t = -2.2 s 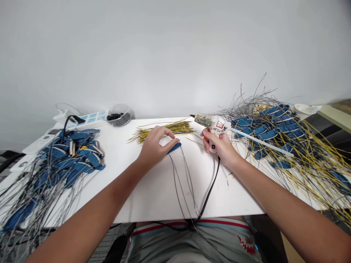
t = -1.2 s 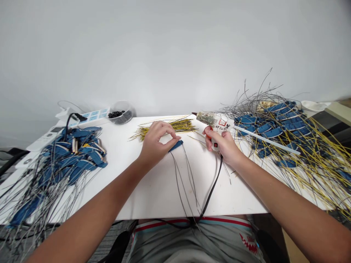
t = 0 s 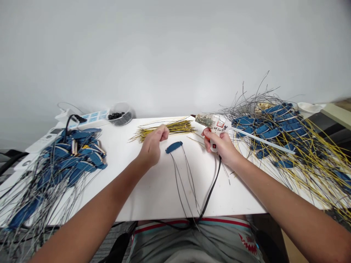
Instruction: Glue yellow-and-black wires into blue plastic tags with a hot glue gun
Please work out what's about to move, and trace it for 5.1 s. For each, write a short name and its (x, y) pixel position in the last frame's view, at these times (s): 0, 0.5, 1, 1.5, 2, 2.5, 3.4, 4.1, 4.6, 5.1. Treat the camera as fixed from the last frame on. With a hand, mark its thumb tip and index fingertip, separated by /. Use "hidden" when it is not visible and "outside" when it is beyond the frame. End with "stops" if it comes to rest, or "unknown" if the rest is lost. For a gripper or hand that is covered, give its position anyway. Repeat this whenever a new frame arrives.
left hand: (160, 129)/(164, 142) (170, 132)/(172, 119) (162, 135)/(169, 134) (160, 127)/(169, 134) (161, 137)/(164, 148) (171, 133)/(166, 145) (167, 137)/(174, 144) (164, 131)/(171, 146) (175, 138)/(170, 138) (173, 139)/(165, 145)

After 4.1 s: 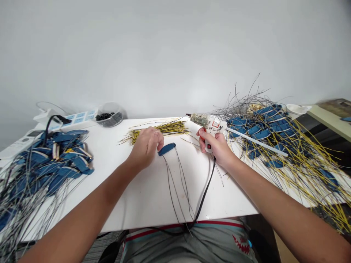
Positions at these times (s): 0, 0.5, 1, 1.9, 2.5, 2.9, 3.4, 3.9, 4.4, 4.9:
white hot glue gun: (210, 125) (209, 127) (206, 128) (208, 127) (218, 123) (219, 123) (228, 123) (193, 138) (199, 132) (200, 131)
blue plastic tag with wires: (167, 148) (167, 148) (167, 148) (167, 148) (161, 139) (157, 130) (139, 124) (164, 134) stops
left hand: (156, 134)/(163, 148) (166, 141)/(161, 141) (165, 142)/(155, 148) (169, 144)/(167, 142) (161, 132)/(156, 133) (161, 131)/(156, 132) (143, 124)/(137, 126) (166, 133)/(161, 136) stops
right hand: (199, 132)/(200, 136) (199, 133)/(199, 138) (197, 135)/(197, 140) (198, 133)/(199, 139) (208, 124)/(203, 130) (209, 130)/(205, 132) (217, 130)/(211, 131) (188, 145)/(189, 151) (193, 139)/(191, 146) (194, 137)/(186, 140)

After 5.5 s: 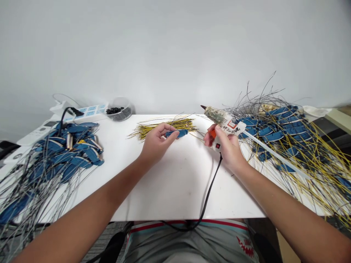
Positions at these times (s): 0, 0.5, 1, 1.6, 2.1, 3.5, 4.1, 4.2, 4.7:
white hot glue gun: (224, 123) (222, 122) (210, 131) (210, 131) (209, 131) stops
blue plastic tag with wires: (178, 134) (173, 129) (185, 144) (187, 146) (184, 142) stops
left hand: (180, 133)/(175, 134) (174, 127)/(171, 128) (189, 145)/(186, 142) (189, 143)/(187, 144) (188, 142)/(180, 132) (191, 145)/(189, 143) stops
right hand: (216, 127)/(209, 133) (209, 129)/(210, 133) (196, 142)/(197, 143) (200, 140)/(206, 157) (196, 140)/(198, 147) (194, 141)/(196, 149) stops

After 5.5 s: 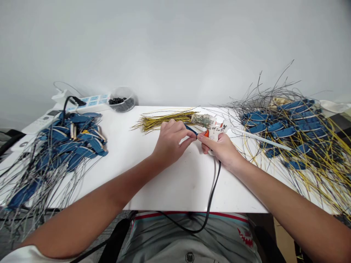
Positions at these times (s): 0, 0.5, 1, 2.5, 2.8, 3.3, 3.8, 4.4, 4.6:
white hot glue gun: (213, 124) (214, 124) (213, 124) (210, 124) (216, 122) (192, 152) (194, 156) stops
blue plastic tag with wires: (190, 130) (189, 128) (190, 132) (166, 112) (156, 109) (183, 124) (198, 147) (205, 140) (194, 124)
left hand: (195, 138)/(193, 138) (196, 138)/(192, 135) (196, 139)/(193, 137) (165, 110)/(160, 114) (155, 108)/(151, 106) (178, 124)/(179, 116) (197, 145)/(201, 139) (198, 149)/(198, 141) (187, 136)/(183, 134)
right hand: (199, 135)/(200, 143) (199, 135)/(203, 146) (198, 136)/(200, 143) (209, 130)/(198, 139) (216, 124)/(206, 142) (194, 156)/(204, 172) (203, 145)/(202, 138) (215, 133)/(211, 129) (209, 136)/(203, 145)

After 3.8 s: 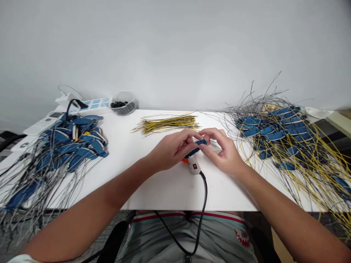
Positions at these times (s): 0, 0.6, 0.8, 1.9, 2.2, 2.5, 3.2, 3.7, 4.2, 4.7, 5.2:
blue plastic tag with wires: (196, 148) (202, 141) (193, 127) (203, 143) (202, 142) (202, 142) (200, 147) (198, 149) (198, 146) (196, 142) (196, 147)
left hand: (196, 146)/(199, 140) (196, 150)/(197, 142) (186, 137)/(182, 136) (192, 150)/(193, 144) (194, 148)/(193, 141) (192, 144)/(193, 140) (187, 142)/(188, 145) (186, 145)/(186, 147) (186, 143)/(186, 147) (187, 141)/(182, 147) (186, 144)/(180, 150)
right hand: (200, 145)/(200, 139) (211, 135)/(208, 131) (207, 137)/(201, 146) (219, 130)/(208, 154) (209, 139)/(215, 155) (206, 142)/(214, 153) (192, 152)/(205, 156) (188, 156)/(203, 158) (196, 147)/(205, 155) (200, 143)/(208, 153) (198, 148)/(204, 156)

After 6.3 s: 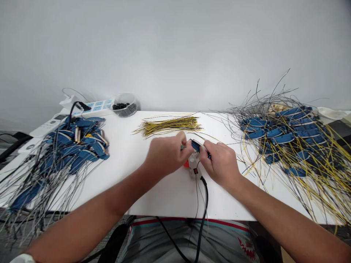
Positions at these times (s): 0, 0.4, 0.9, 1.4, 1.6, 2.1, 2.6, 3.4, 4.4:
left hand: (184, 142)/(178, 147) (187, 146)/(181, 149) (186, 147)/(180, 152) (187, 147)/(181, 153) (187, 147)/(182, 154) (187, 147)/(180, 153) (187, 147)/(182, 151) (188, 144)/(183, 155) (188, 146)/(182, 154)

